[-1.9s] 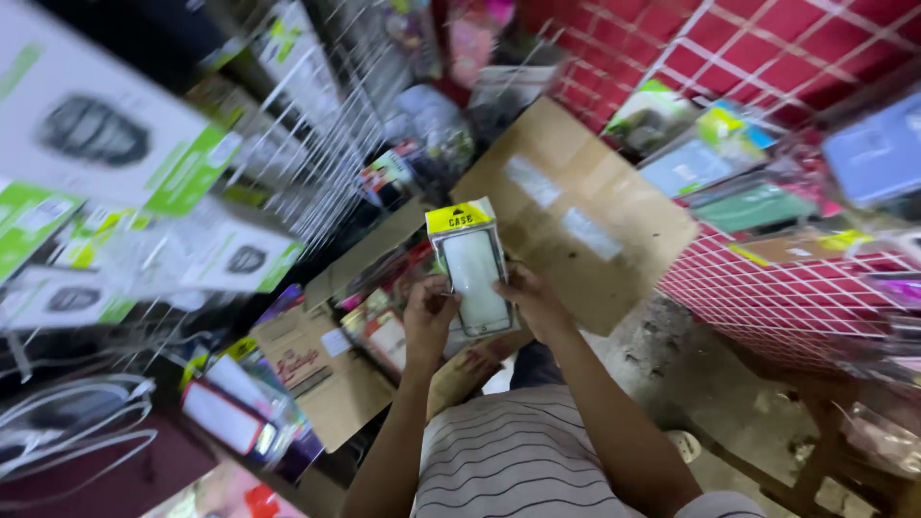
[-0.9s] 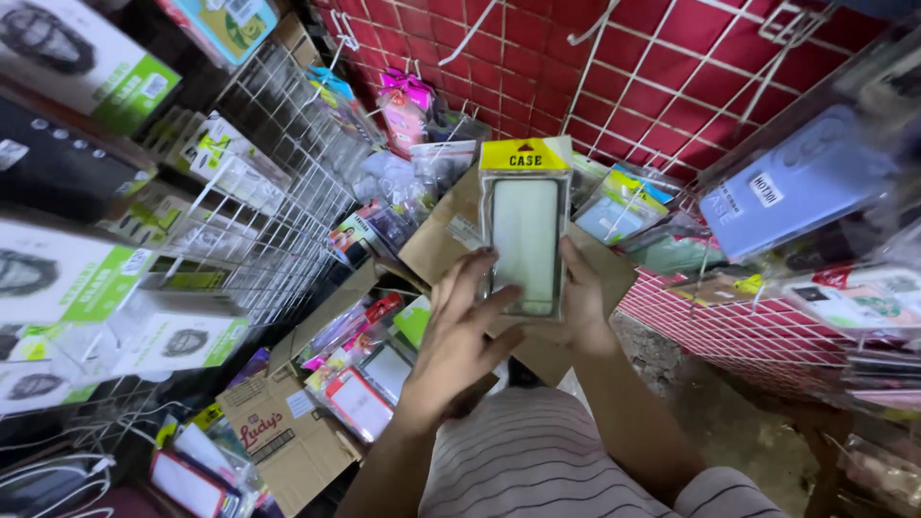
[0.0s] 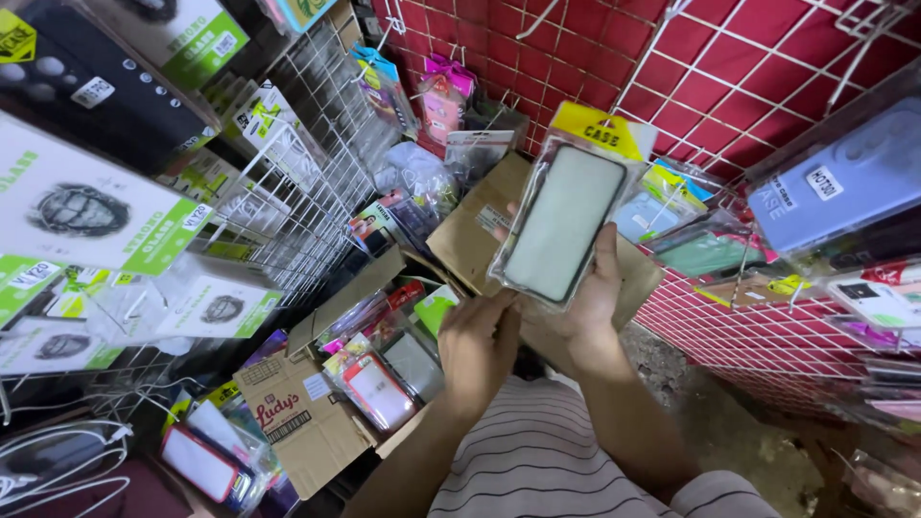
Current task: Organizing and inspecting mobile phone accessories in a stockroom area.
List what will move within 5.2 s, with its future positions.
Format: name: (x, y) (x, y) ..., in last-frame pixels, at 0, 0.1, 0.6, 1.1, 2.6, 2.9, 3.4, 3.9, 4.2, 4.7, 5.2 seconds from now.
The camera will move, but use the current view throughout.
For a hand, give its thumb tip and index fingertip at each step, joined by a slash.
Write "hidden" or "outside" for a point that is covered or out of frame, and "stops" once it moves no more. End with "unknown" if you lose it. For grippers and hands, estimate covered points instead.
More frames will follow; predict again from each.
black-rimmed phone case: (563, 223) (568, 224) (559, 236) (521, 303) (532, 244) (505, 238) (490, 205) stops
clear sleeve with yellow CASE header: (570, 209) (575, 208) (574, 209) (600, 185) (540, 230) (516, 233) (497, 199) (500, 192) stops
red-rimmed phone case: (377, 391) (377, 391) (377, 391) (377, 391) (377, 391) (377, 391) (377, 391) (377, 391) (377, 391) (377, 391) (370, 411)
clear sleeve with barcode label: (373, 386) (373, 386) (373, 386) (373, 386) (373, 386) (373, 386) (373, 386) (373, 386) (373, 386) (373, 386) (367, 404)
left hand: (515, 308)/(513, 291) (516, 308)/(511, 293) (506, 297)/(512, 300) (475, 349)/(477, 344) (487, 282)/(478, 271) (467, 252)/(459, 242) (459, 215)/(452, 213) (412, 231)/(410, 222) (360, 315)/(357, 313) (375, 397)/(358, 389) (369, 396)/(349, 390)
right hand: (612, 221)/(538, 195) (616, 226)/(541, 197) (611, 230)/(537, 201) (621, 203)/(618, 158) (540, 256)/(533, 233) (542, 231)/(546, 226) (519, 195)/(522, 188) (517, 204)/(520, 190) (448, 261)/(446, 250) (421, 372)/(416, 360) (394, 390)/(400, 377)

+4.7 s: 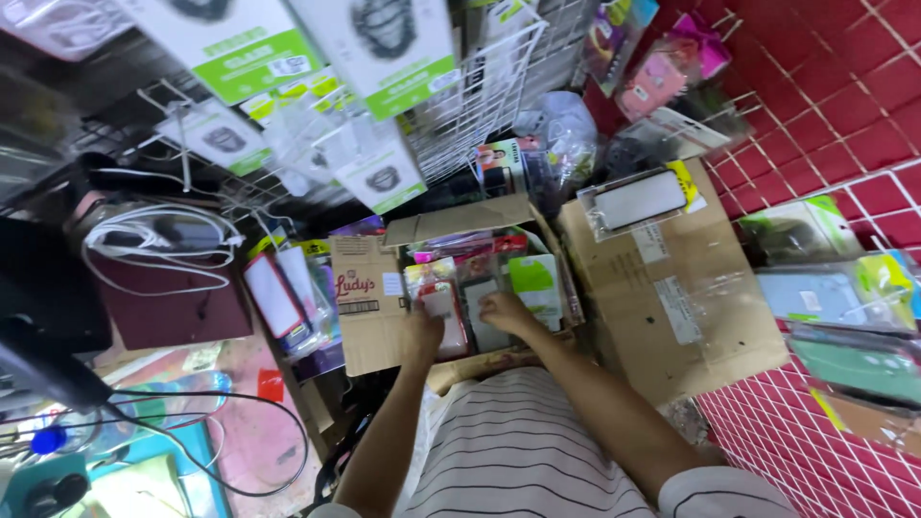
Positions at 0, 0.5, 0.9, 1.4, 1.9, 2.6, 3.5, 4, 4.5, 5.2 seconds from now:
red-rimmed phone case: (443, 319) (442, 327) (471, 306) (587, 259) (789, 215) (782, 206) (641, 273) (713, 205) (702, 230) (648, 259)
clear sleeve with barcode label: (442, 314) (440, 320) (471, 295) (590, 244) (802, 201) (812, 189) (840, 189) (757, 174) (736, 209) (660, 257)
left hand: (433, 317)/(420, 301) (430, 313)/(414, 298) (462, 310)/(462, 298) (561, 270)/(565, 247) (660, 290)/(688, 275) (642, 255)/(649, 237) (564, 278)/(566, 269) (644, 233)/(641, 225) (626, 253)/(621, 250) (610, 265)/(604, 264)
right hand: (482, 317)/(481, 305) (453, 320)/(462, 311) (485, 295)/(487, 293) (603, 258)/(574, 250) (788, 216)/(718, 177) (831, 233)/(758, 164) (815, 217)/(803, 173) (749, 232)/(719, 196) (716, 243)/(692, 217) (690, 254)/(695, 253)

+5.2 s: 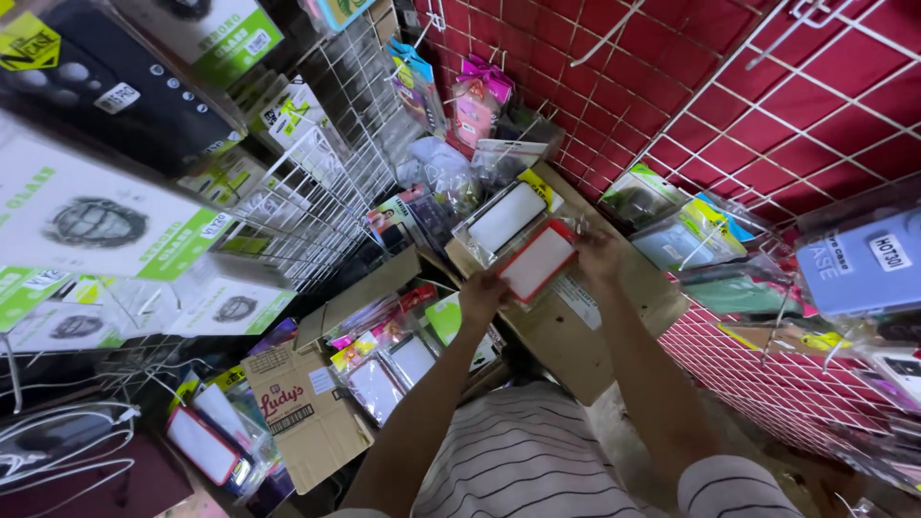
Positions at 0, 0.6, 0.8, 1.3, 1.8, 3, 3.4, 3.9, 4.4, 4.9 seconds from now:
clear sleeve with barcode label: (545, 255) (542, 246) (541, 245) (529, 250) (526, 255) (526, 255) (526, 255) hidden hidden hidden
maroon-rimmed phone case: (374, 388) (374, 388) (374, 388) (374, 388) (374, 388) (386, 370) (428, 311) (515, 270) (531, 269) (526, 269)
clear sleeve with pink header: (371, 383) (371, 383) (371, 383) (371, 383) (371, 383) (382, 360) (425, 297) (518, 253) (536, 253) (532, 253)
left hand: (506, 280)/(501, 281) (500, 269)/(488, 268) (495, 271)/(484, 265) (448, 293)/(440, 288) (356, 365)/(349, 363) (373, 363)/(366, 356) (403, 293)/(390, 273) (497, 324)/(489, 296) (523, 329)/(506, 310) (502, 328)/(497, 320)
right hand: (575, 238)/(578, 235) (576, 230)/(585, 226) (576, 233)/(585, 222) (544, 242)/(554, 214) (411, 317)/(407, 305) (397, 356)/(393, 329) (442, 299)/(425, 295) (564, 238)/(525, 224) (577, 251)/(497, 243) (575, 254)/(501, 237)

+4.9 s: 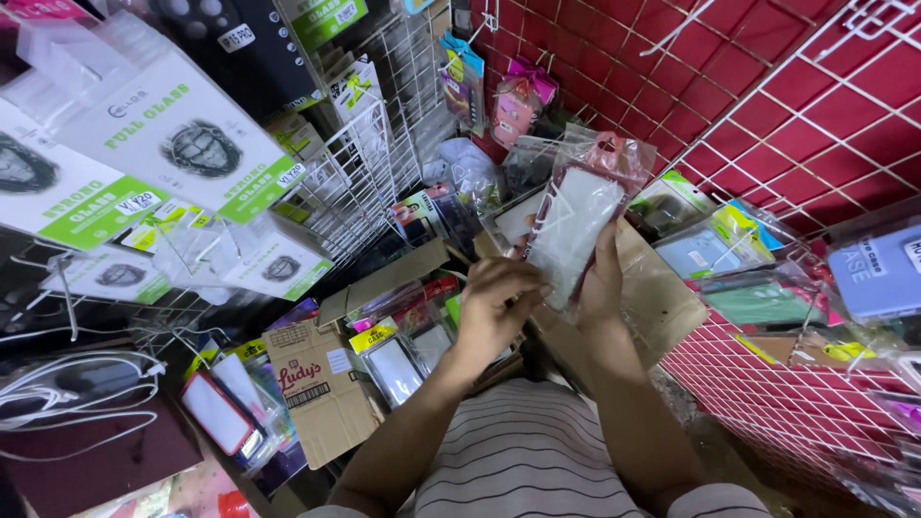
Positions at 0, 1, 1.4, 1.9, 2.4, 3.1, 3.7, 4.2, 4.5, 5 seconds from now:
maroon-rimmed phone case: (574, 235) (583, 227) (580, 226) (576, 232) (501, 309) (551, 226) (542, 244) (543, 224) (536, 209) (537, 197)
clear sleeve with pink header: (581, 220) (591, 218) (588, 217) (592, 213) (622, 190) (569, 206) (561, 229) (552, 224) (542, 210) (544, 200)
left hand: (544, 294)/(541, 284) (540, 340)/(538, 325) (521, 299)/(528, 288) (522, 287)/(525, 290) (448, 345)/(448, 339) (517, 276)/(505, 268) (488, 277)/(488, 268) (496, 240)/(498, 233) (493, 226)/(494, 223) (491, 215)/(489, 210)
right hand: (621, 227)/(547, 211) (650, 216)/(578, 188) (645, 215)/(570, 184) (646, 229)/(570, 189) (669, 205)/(637, 159) (601, 226)/(547, 194) (586, 233)/(568, 219) (589, 216)/(589, 209) (580, 193)/(582, 185) (579, 188)/(587, 173)

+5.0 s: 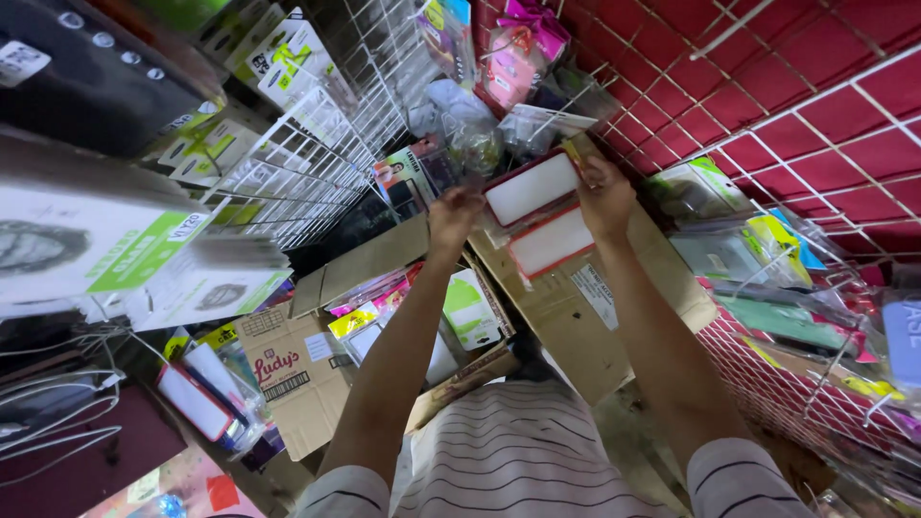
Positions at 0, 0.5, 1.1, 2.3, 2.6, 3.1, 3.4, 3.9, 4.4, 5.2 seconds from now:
dark green-rimmed phone case: (412, 356) (412, 356) (419, 354) (422, 310) (469, 284) (529, 273) (550, 258) (548, 248) (502, 308) (541, 246)
clear sleeve with pink header: (409, 350) (409, 350) (414, 348) (417, 299) (466, 268) (534, 258) (555, 246) (562, 227) (634, 198) (557, 224)
left hand: (480, 198)/(478, 191) (427, 223)/(430, 217) (395, 338)/(390, 333) (395, 300)/(387, 288) (439, 300)/(411, 267) (512, 379)/(520, 363) (511, 369)/(515, 359) (494, 306)/(497, 310) (440, 350)/(443, 338) (492, 297)/(488, 285)
right hand: (580, 175)/(591, 158) (554, 196)/(561, 173) (420, 344)/(412, 323) (444, 291)/(429, 289) (514, 243)/(472, 240) (582, 238)/(510, 221) (612, 234)/(525, 214) (617, 261)/(525, 217) (671, 230)/(645, 173) (603, 274)/(531, 235)

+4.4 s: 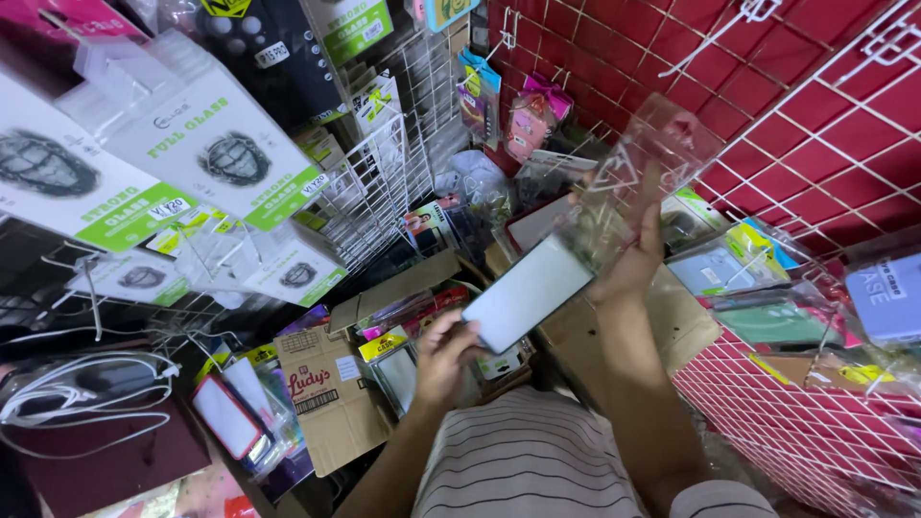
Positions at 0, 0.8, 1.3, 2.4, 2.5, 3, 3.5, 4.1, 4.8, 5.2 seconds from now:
dark green-rimmed phone case: (527, 294) (560, 230) (547, 242) (562, 260) (561, 258) (562, 256) (571, 257) stops
clear sleeve with pink header: (635, 184) (573, 212) (561, 225) (572, 257) (570, 255) (572, 253) (580, 253) stops
packaged dark phone case with yellow tab: (444, 350) (444, 350) (444, 350) (444, 350) (444, 350) (444, 350) (444, 350) (449, 370) (454, 363) (448, 346)
left hand: (473, 325)/(476, 315) (519, 275)/(516, 268) (508, 285)/(505, 283) (532, 264)/(515, 257) (532, 263)/(513, 254) (516, 267)/(491, 252) (429, 319)/(424, 316) (428, 363)/(425, 355) (446, 363)/(424, 356) (433, 347)/(427, 344)
right hand: (665, 204)/(641, 164) (612, 233)/(553, 206) (581, 246)/(542, 223) (609, 243)/(615, 222) (610, 245)/(611, 233) (605, 241)/(617, 216) (496, 284)/(494, 264) (445, 376)/(442, 367) (469, 360)/(474, 343) (465, 340)/(468, 337)

